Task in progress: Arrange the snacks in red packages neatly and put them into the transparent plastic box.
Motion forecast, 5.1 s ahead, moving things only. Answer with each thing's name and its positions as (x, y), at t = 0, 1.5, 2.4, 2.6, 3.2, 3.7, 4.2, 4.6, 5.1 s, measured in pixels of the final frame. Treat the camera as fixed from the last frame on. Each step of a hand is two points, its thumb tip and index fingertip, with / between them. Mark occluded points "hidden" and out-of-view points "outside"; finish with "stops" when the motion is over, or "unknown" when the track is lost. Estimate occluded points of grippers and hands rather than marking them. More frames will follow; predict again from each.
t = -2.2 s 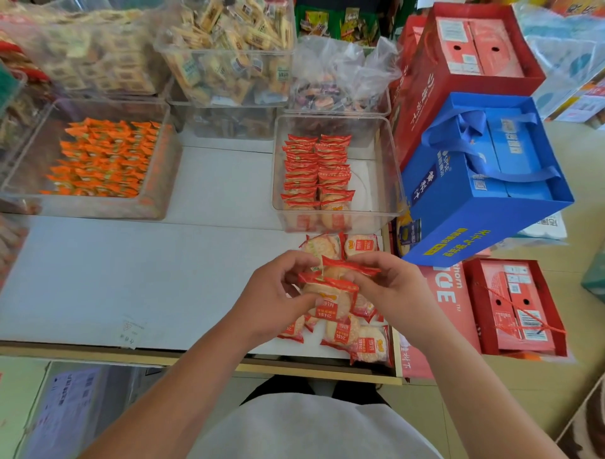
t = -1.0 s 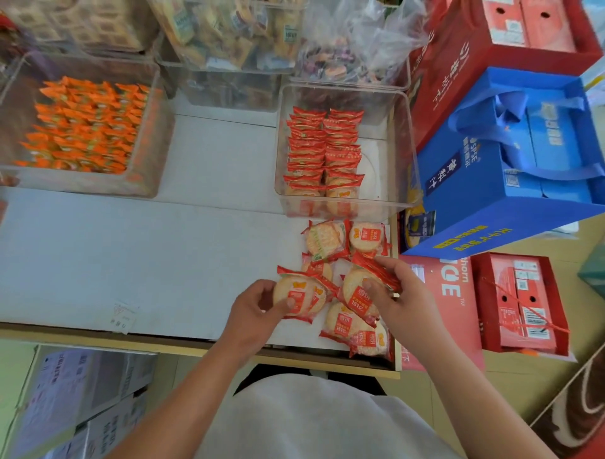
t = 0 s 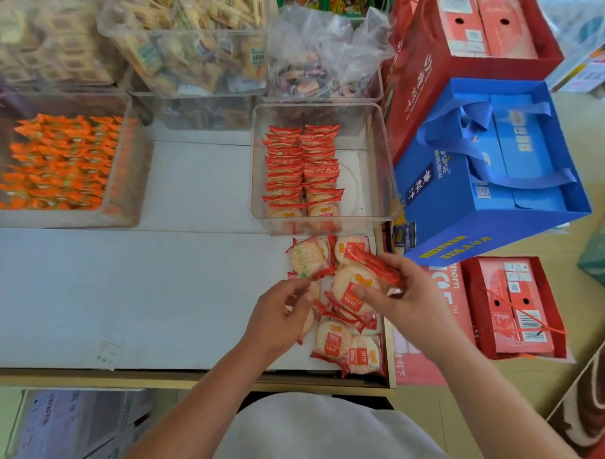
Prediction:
stack of red-wrapped round snacks: (369, 271) (347, 149) (351, 140) stops
red-wrapped round snack: (356, 290) (345, 155) (349, 161) stops
red-wrapped round snack: (306, 319) (306, 319) (297, 315) (298, 316) (302, 305) (346, 303) (382, 295) (397, 305) (393, 295)
red-wrapped round snack: (357, 315) (357, 315) (352, 301) (351, 299) (353, 289) (372, 267) (390, 277) (404, 286) (389, 275)
red-wrapped round snack: (333, 341) (333, 341) (333, 341) (333, 341) (333, 341) (333, 341) (333, 341) (328, 342) (359, 301)
left hand: (309, 291)/(312, 281) (300, 151)/(299, 145) (299, 331)/(282, 304) (298, 328)/(286, 314) (304, 317)/(298, 315) (344, 323)/(328, 303) (335, 314)/(323, 307) (338, 349)/(318, 329) (358, 309)/(348, 295)
right hand: (354, 288)/(375, 252) (347, 148)/(357, 129) (360, 311)/(372, 296) (354, 308)/(376, 291) (369, 294)/(370, 279) (387, 273)/(389, 256) (385, 291)/(392, 271) (403, 298)/(408, 281) (403, 267)/(390, 269)

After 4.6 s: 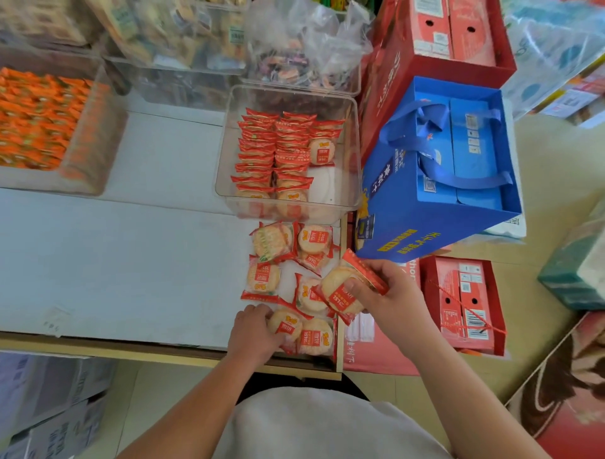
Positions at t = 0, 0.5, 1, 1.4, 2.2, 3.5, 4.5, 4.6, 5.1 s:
red-wrapped round snack: (343, 289) (337, 278) (305, 197) (313, 130) (313, 149) hidden hidden hidden hidden
red-wrapped round snack: (357, 274) (343, 263) (313, 189) (317, 124) (315, 142) hidden hidden hidden hidden
red-wrapped round snack: (285, 326) (307, 282) (296, 219) (314, 159) (316, 168) (322, 168) stops
red-wrapped round snack: (315, 337) (315, 337) (315, 337) (315, 337) hidden (312, 337) (306, 296) (300, 294) (287, 291)
red-wrapped round snack: (263, 276) (263, 276) (263, 276) (263, 276) (263, 276) (251, 294) (246, 302) (247, 305) (252, 305)
left hand: (290, 331)/(273, 312) (300, 286)/(294, 273) (289, 216)/(285, 184) (289, 152)/(288, 137) (273, 157)/(272, 148) (249, 310)/(235, 307) (235, 299)/(239, 284) (238, 302)/(245, 283) (262, 294)/(260, 253)
right hand: (348, 281)/(355, 266) (348, 251)/(335, 251) (317, 176)/(306, 186) (313, 150)/(317, 130) (323, 164)/(323, 136) (310, 345)/(321, 314) (306, 296)/(309, 271) (302, 291)/(310, 265) (274, 273)/(264, 259)

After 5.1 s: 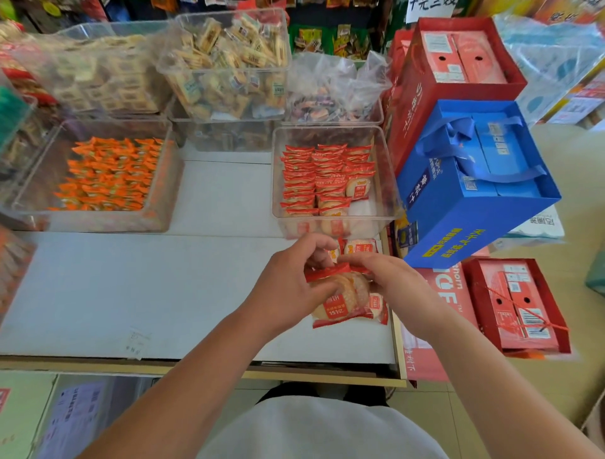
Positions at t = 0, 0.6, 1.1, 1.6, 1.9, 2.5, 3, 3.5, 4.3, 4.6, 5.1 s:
red-wrapped round snack: (355, 289) (354, 254) (366, 252) (380, 246) (377, 245) (350, 215) (359, 169) (362, 146) (353, 167) hidden hidden
red-wrapped round snack: (334, 297) (346, 278) (353, 276) (368, 266) (366, 264) (356, 241) (358, 189) (361, 166) (355, 183) hidden hidden
red-wrapped snack with green print: (308, 271) (308, 271) (308, 271) (314, 297) (307, 280) (341, 254) (351, 210) (358, 188) (358, 197) (357, 203) (356, 205)
left hand: (341, 287)/(339, 249) (339, 281)/(335, 259) (339, 276)/(343, 263) (305, 304)/(307, 285) (297, 266)/(297, 272) (327, 240)/(322, 237) (346, 200)/(339, 178) (354, 179)/(349, 161) (318, 186)/(318, 175) (314, 189)/(318, 180) (306, 213)/(313, 204)
right hand: (350, 267)/(337, 258) (344, 274)/(353, 246) (361, 271)/(368, 245) (376, 262)/(386, 243) (374, 259)/(382, 242) (365, 217)/(350, 212) (350, 182)/(357, 176) (358, 180)/(358, 162) (357, 190)/(353, 178) (361, 192)/(354, 173) (352, 194)/(358, 175)

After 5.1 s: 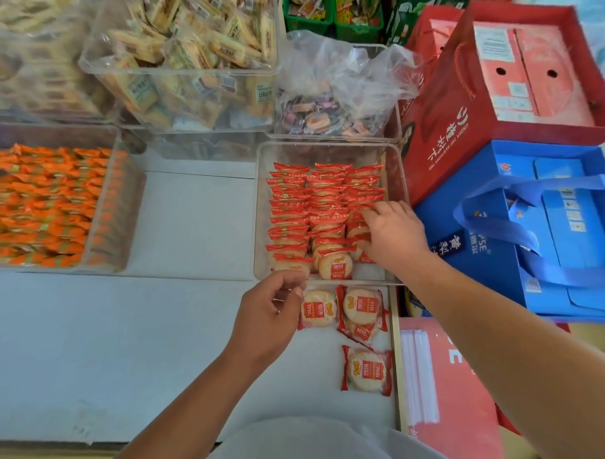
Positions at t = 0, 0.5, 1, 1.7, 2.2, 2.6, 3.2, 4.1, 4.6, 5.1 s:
red-wrapped round snack: (318, 309) (324, 313) (294, 370) (381, 398) (440, 379) (425, 373) (369, 347) (361, 330) (390, 311) (370, 250)
red-wrapped round snack: (368, 370) (363, 367) (356, 373) (391, 384) (437, 358) (424, 352) (369, 317) (359, 308) (383, 291) (368, 239)
red-wrapped round snack: (362, 305) (362, 305) (362, 305) (362, 305) (362, 305) (351, 331) (330, 361) (356, 354) (387, 331) (373, 264)
red-wrapped round snack: (362, 330) (362, 330) (362, 330) (362, 330) (362, 330) (362, 330) (362, 330) (362, 330) (362, 330) (338, 345)
left hand: (297, 288)/(307, 277) (308, 332)/(312, 312) (297, 373)/(283, 353) (380, 399)/(373, 383) (375, 313)/(337, 301) (366, 348)/(339, 317) (318, 354)/(303, 330) (352, 357)/(339, 317) (372, 336)/(368, 298) (337, 356)/(323, 319)
right hand: (357, 240)/(366, 213) (373, 383)/(375, 358) (356, 394)/(370, 366) (402, 380)/(391, 385) (445, 375)/(458, 388) (432, 369)/(436, 366) (368, 340)/(368, 323) (362, 353)/(366, 317) (384, 344)/(387, 294) (378, 263)/(368, 233)

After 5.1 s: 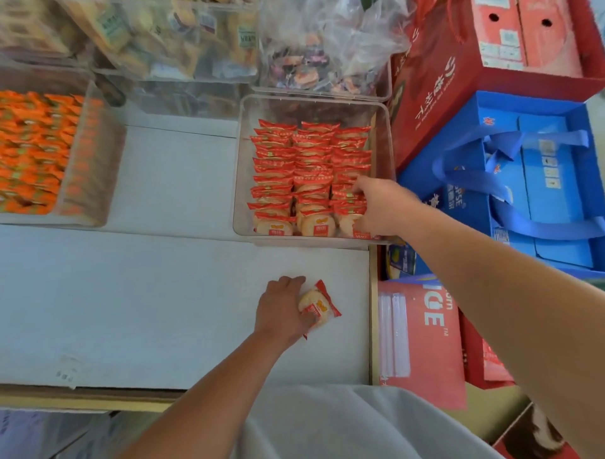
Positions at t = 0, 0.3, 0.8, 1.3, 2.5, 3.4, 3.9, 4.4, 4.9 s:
red-wrapped round snack: (318, 305) (310, 304) (310, 201) (320, 228) (311, 227) hidden hidden hidden hidden
left hand: (315, 314)/(303, 280) (310, 310)/(301, 301) (305, 210)/(308, 184) (313, 231)/(314, 232) (301, 165)/(288, 149) (298, 198)/(304, 191) (119, 280)/(120, 263) outside outside
right hand: (358, 222)/(350, 194) (353, 224)/(346, 198) (357, 214)/(348, 199) (355, 220)/(348, 214) (326, 150)/(339, 144) (308, 178)/(326, 217) (157, 275)/(182, 293) (5, 212)/(33, 204) (24, 202)/(50, 202)

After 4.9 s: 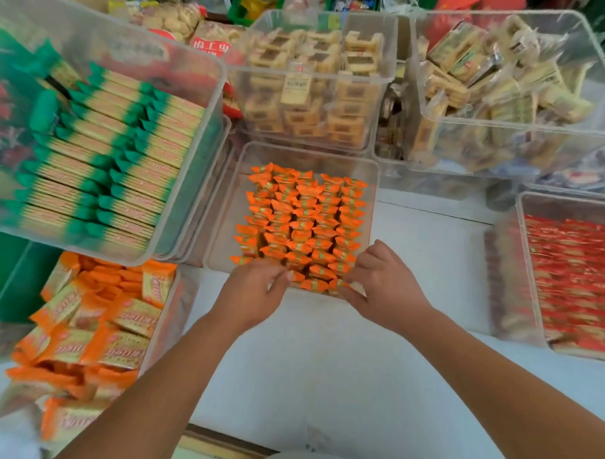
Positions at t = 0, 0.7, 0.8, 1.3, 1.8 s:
left hand: (288, 274)/(286, 282) (291, 232)/(272, 214) (293, 213)/(277, 195) (305, 195)/(302, 179) (291, 187)/(282, 171)
right hand: (340, 285)/(353, 285) (310, 256)/(319, 226) (311, 233)/(324, 214) (321, 200)/(328, 183) (325, 190)/(334, 183)

